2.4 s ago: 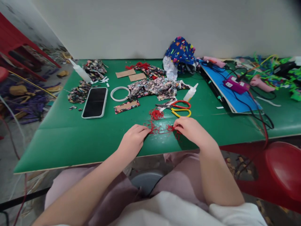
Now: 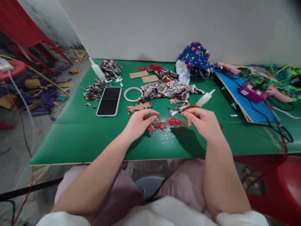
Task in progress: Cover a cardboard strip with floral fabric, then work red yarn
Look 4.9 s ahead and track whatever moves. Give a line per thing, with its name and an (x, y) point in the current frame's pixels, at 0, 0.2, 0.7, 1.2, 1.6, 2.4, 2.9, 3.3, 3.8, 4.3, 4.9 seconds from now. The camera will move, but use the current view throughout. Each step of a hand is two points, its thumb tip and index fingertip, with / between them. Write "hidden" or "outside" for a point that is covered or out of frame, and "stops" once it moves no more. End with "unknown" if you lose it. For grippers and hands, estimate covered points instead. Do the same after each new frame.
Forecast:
red yarn strands: (175, 122) (176, 123) (165, 123) (155, 121) (160, 119) (166, 122) (169, 118) (170, 120) (173, 121) (164, 123) (161, 121)
left hand: (158, 117)/(159, 116) (155, 114)/(156, 112) (156, 114)/(156, 110) (157, 118)/(157, 108) (160, 123)/(160, 107) (165, 128)/(164, 109) (166, 129)/(168, 114) (168, 129)/(170, 122) (166, 124)/(166, 126) (159, 116)/(157, 115) (163, 121)/(160, 109)
right hand: (184, 114)/(183, 117) (188, 108)/(186, 114) (170, 114)/(167, 119) (159, 119)/(156, 122) (162, 117)/(158, 118) (170, 113)/(168, 115) (175, 110)/(174, 112) (177, 110)/(175, 112) (193, 104)/(190, 107) (176, 111)/(175, 112) (161, 119)/(161, 120)

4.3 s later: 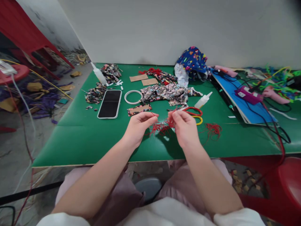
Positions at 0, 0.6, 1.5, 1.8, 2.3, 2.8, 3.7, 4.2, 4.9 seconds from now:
left hand: (158, 118)/(156, 116) (162, 122)/(160, 110) (166, 125)/(166, 123) (165, 124)/(165, 124) (166, 124)/(165, 125) (161, 120)/(160, 122) (164, 123)/(164, 123) (159, 117)/(158, 118) (164, 123)/(164, 123)
right hand: (174, 112)/(173, 113) (161, 120)/(160, 121) (165, 118)/(164, 119) (165, 117)/(165, 118) (173, 112)/(173, 112) (215, 102)/(212, 105) (169, 114)/(168, 114) (171, 114)/(169, 115) (165, 117)/(163, 117)

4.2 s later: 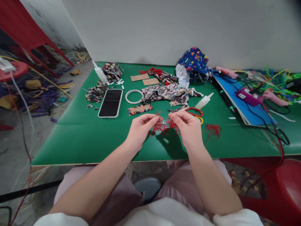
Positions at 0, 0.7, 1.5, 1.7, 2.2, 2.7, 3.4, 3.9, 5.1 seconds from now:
left hand: (160, 117)/(159, 118) (165, 123)/(165, 123) (166, 124)/(165, 124) (166, 125)/(166, 124) (165, 124)/(165, 126) stops
right hand: (172, 115)/(171, 115) (166, 117)/(164, 118) (167, 117)/(166, 118) (167, 117)/(166, 118) (166, 118)/(165, 119) stops

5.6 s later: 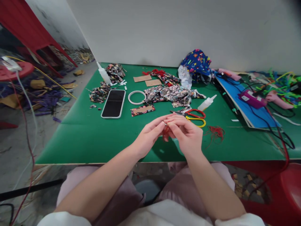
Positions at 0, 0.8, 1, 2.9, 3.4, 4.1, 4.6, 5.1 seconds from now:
red yarn strands: (166, 127) (167, 125) (169, 124) (152, 110) (159, 111) (162, 112) (166, 118) (169, 122)
left hand: (165, 122)/(173, 117) (168, 122)/(173, 127) (170, 125)/(172, 130) (149, 112)/(157, 114) (155, 114)/(162, 117) (159, 117)/(164, 119) (162, 121)/(165, 123) (165, 124)/(170, 128)

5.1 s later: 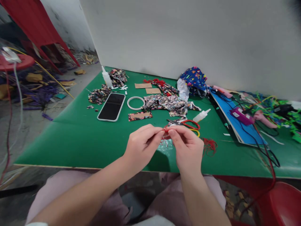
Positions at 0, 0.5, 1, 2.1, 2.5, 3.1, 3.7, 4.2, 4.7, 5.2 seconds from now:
left hand: (161, 133)/(165, 136) (161, 132)/(165, 136) (162, 133)/(165, 136) (161, 135)/(163, 142) (162, 136)/(163, 141) (161, 135)/(163, 145) (160, 134)/(162, 143) (161, 136)/(163, 144) (161, 135)/(164, 143) (158, 132)/(160, 140)

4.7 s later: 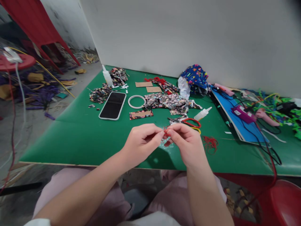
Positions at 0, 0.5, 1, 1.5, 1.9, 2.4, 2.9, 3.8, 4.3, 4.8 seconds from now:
left hand: (162, 133)/(165, 141) (159, 130)/(162, 138) (160, 132)/(164, 137) (162, 134)/(165, 139) (162, 135)/(165, 141) (162, 135)/(166, 143) (163, 134)/(166, 143) (164, 135)/(166, 144) (164, 135)/(167, 143) (156, 124)/(161, 127)
right hand: (168, 131)/(165, 133) (168, 133)/(163, 130) (166, 132)/(165, 130) (167, 131)/(167, 130) (169, 131)/(168, 131) (170, 132)/(171, 131) (171, 131)/(171, 130) (170, 130)/(173, 129) (172, 128)/(177, 128) (172, 127)/(180, 124)

